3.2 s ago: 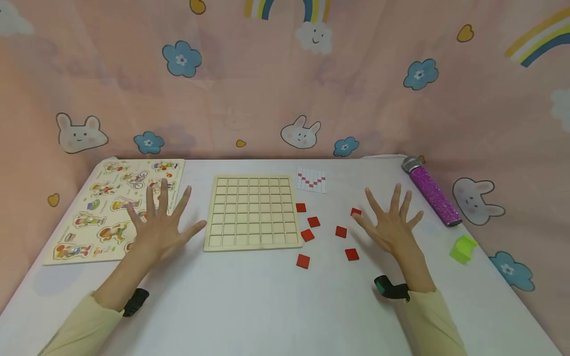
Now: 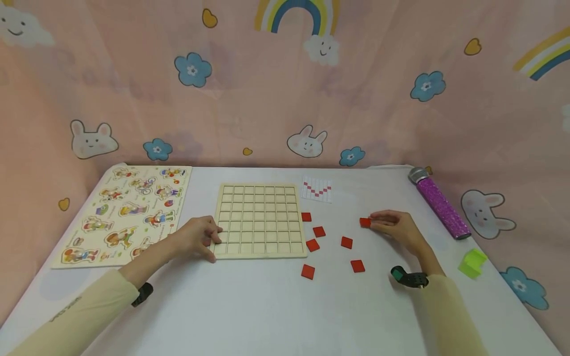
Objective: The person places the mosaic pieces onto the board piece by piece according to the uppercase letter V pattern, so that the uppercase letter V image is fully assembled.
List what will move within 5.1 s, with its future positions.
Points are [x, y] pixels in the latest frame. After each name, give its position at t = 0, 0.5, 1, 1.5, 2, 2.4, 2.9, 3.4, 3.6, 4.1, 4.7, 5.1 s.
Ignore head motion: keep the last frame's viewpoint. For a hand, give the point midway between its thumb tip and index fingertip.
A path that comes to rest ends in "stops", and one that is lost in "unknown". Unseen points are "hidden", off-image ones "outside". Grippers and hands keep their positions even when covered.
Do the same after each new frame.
red square mosaic tile: [365, 222] [359, 225] [351, 225] [337, 225] [323, 223] [314, 224] [302, 225] [288, 228] [283, 230] [271, 233] [264, 236] [259, 236]
right hand: [378, 219] [373, 223] [365, 222] [351, 222] [337, 221] [328, 221] [316, 223] [303, 226] [297, 227] [285, 230] [278, 234] [274, 233]

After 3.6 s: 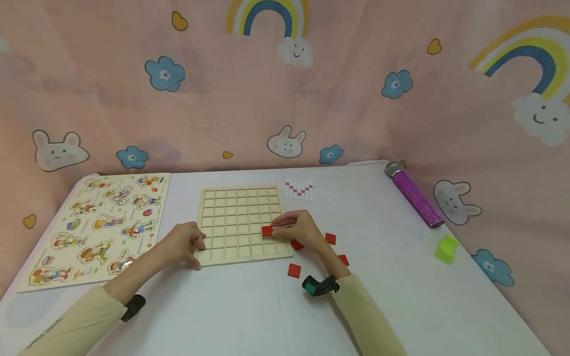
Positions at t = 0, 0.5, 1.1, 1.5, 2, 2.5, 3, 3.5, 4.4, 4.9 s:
red square mosaic tile: [267, 231] [256, 235] [249, 238] [244, 238] stops
red square mosaic tile: [330, 238] [330, 238] [330, 238] [330, 238] [330, 238] [330, 238] [330, 238] [330, 238] [326, 229] [311, 225]
right hand: [281, 227] [269, 231] [262, 235] [258, 235] [284, 226] [333, 226] [343, 234] [341, 235] [338, 228] [324, 223]

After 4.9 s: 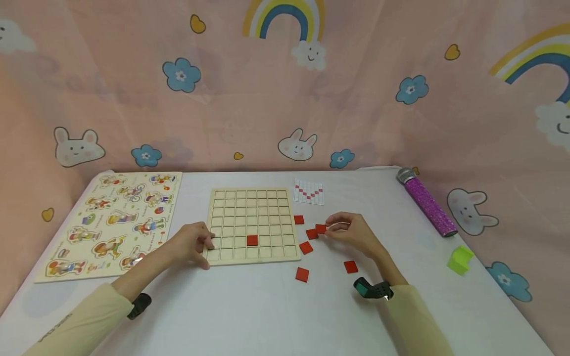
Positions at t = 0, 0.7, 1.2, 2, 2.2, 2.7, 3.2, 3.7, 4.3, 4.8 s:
red square mosaic tile: [321, 228] [299, 225] [284, 225] [261, 227] [255, 228] [245, 229] [240, 230] stops
right hand: [333, 228] [311, 223] [297, 222] [274, 225] [267, 226] [258, 227] [252, 227] [289, 222] [322, 232] [320, 223]

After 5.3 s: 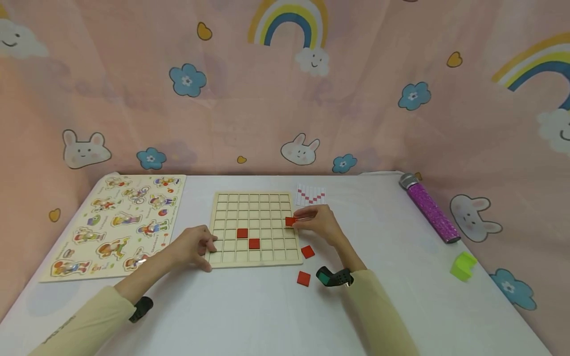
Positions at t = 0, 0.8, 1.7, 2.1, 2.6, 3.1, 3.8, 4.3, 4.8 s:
red square mosaic tile: [291, 222] [253, 219] [235, 224] stops
right hand: [301, 219] [265, 217] [245, 220] [245, 219] [258, 217] [308, 217] [313, 222] [314, 220] [311, 214]

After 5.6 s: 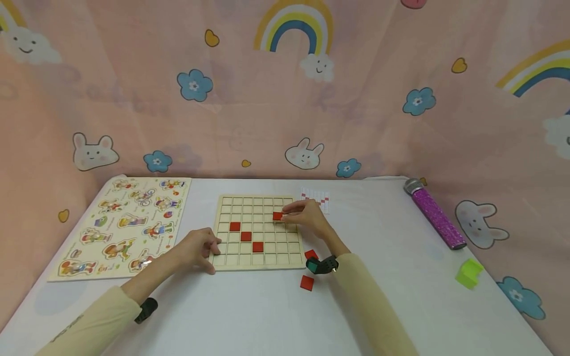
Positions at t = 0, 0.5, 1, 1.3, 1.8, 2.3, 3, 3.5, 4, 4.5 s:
red square mosaic tile: [278, 216] [260, 215] [243, 214] [234, 215] [227, 216] stops
right hand: [290, 215] [273, 214] [255, 212] [246, 213] [239, 213] [240, 212] [314, 227] [362, 270] [367, 274] [366, 275]

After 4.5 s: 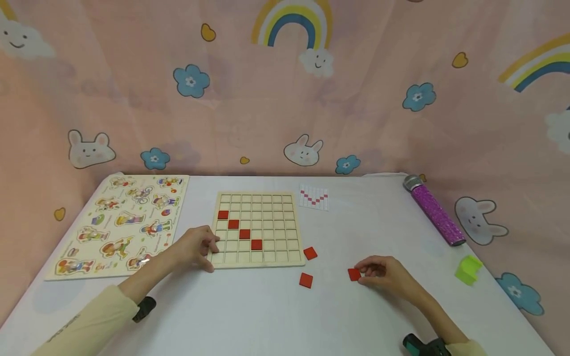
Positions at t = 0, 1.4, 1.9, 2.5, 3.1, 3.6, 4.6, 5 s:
red square mosaic tile: [354, 274] [313, 235] [291, 233] [274, 234] [269, 234] stops
red square mosaic tile: [310, 253] [310, 253] [310, 253] [310, 253] [310, 253] [310, 253] [315, 238] [310, 228]
right hand: [365, 272] [323, 233] [301, 231] [284, 231] [285, 228] [319, 240] [327, 235] [322, 225]

